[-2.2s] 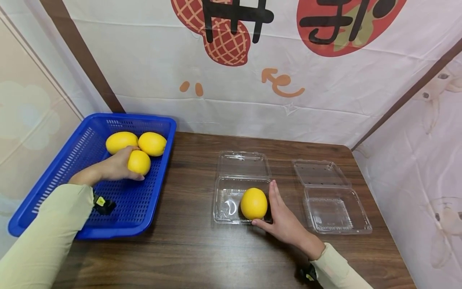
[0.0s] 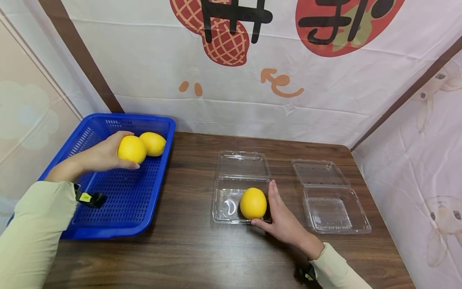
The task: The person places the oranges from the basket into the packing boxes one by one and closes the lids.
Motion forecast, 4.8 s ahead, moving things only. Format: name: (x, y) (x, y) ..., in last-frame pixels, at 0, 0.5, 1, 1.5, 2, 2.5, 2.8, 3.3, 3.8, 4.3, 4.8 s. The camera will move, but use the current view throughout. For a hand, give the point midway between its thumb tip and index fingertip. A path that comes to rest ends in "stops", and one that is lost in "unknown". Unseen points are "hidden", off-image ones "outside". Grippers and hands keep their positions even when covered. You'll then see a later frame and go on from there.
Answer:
yellow orange: (132, 150) (132, 148) (133, 145) (145, 143) (162, 143) (185, 153) (196, 160) (205, 166) (217, 174) (226, 185) (231, 191)

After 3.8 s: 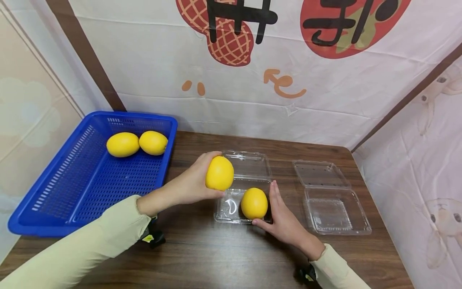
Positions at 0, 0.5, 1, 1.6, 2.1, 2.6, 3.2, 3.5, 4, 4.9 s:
yellow orange: (219, 173) (228, 185) (233, 191) (234, 196) stops
left hand: (214, 173) (222, 184) (228, 190) (228, 195) stops

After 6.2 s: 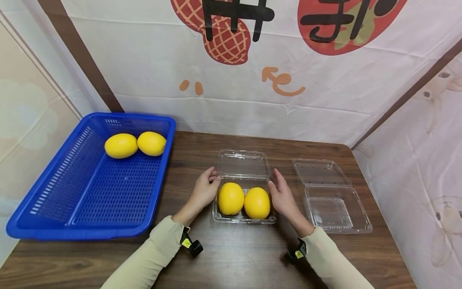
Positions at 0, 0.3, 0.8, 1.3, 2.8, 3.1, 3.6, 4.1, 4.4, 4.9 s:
clear plastic clamshell box: (244, 187) (244, 187) (244, 185) (245, 183) (245, 189) (246, 193) (246, 197) stops
left hand: (207, 172) (209, 172) (209, 171) (210, 170) (211, 164) (210, 167) (211, 171) (208, 180) (208, 191) (209, 202)
right hand: (263, 175) (261, 176) (261, 175) (260, 174) (272, 168) (276, 172) (274, 177) (273, 183) (271, 194) (265, 211)

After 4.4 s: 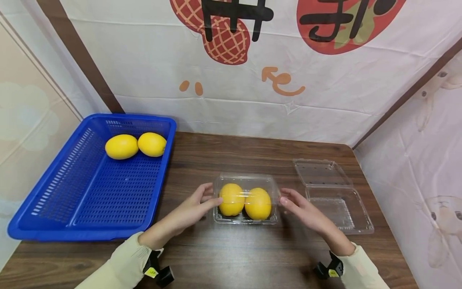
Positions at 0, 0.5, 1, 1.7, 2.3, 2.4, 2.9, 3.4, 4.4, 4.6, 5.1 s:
yellow orange: (231, 199) (231, 199) (231, 199) (231, 199) (231, 199) (231, 199) (231, 199) (231, 199) (223, 183) (220, 178) (214, 169)
yellow orange: (258, 204) (258, 204) (258, 204) (258, 204) (258, 204) (258, 204) (258, 204) (258, 204) (248, 188) (244, 182) (238, 171)
clear plastic clamshell box: (245, 199) (246, 199) (245, 200) (245, 200) (245, 200) (245, 200) (245, 200) (245, 200) (235, 184) (232, 178) (226, 168)
left hand: (208, 191) (209, 202) (209, 207) (208, 211) (208, 212) (209, 212) (209, 213) (209, 213) (200, 194) (196, 188) (191, 179)
right hand: (271, 194) (265, 211) (265, 216) (264, 219) (263, 220) (263, 220) (263, 221) (263, 220) (252, 204) (248, 198) (241, 185)

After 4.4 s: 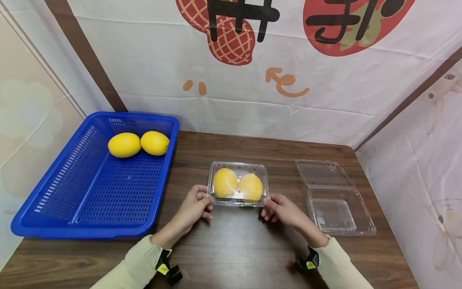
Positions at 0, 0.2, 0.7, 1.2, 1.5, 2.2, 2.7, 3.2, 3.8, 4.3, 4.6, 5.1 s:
yellow orange: (225, 183) (222, 178) (216, 168) (211, 159) (209, 156) (205, 146) (203, 141) stops
yellow orange: (250, 188) (247, 182) (240, 172) (235, 163) (232, 159) (227, 150) (225, 144) stops
clear plastic clamshell box: (238, 184) (235, 178) (228, 168) (222, 159) (220, 155) (216, 146) (214, 141) stops
left hand: (202, 194) (199, 188) (193, 179) (188, 168) (186, 164) (181, 153) (180, 147) stops
right hand: (254, 204) (251, 198) (243, 186) (236, 174) (234, 170) (227, 161) (226, 155) (225, 154) (225, 154) (232, 160) (238, 169) (282, 177)

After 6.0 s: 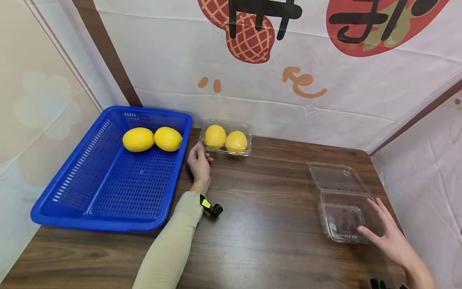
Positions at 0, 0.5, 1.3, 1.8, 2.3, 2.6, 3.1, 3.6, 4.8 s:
clear plastic clamshell box: (347, 202) (346, 202) (343, 202) (332, 201) (326, 201) (319, 201) (311, 198) (305, 197) (282, 193)
right hand: (354, 211) (357, 216) (352, 222) (341, 219) (335, 219) (329, 220) (320, 217) (313, 214) (287, 213)

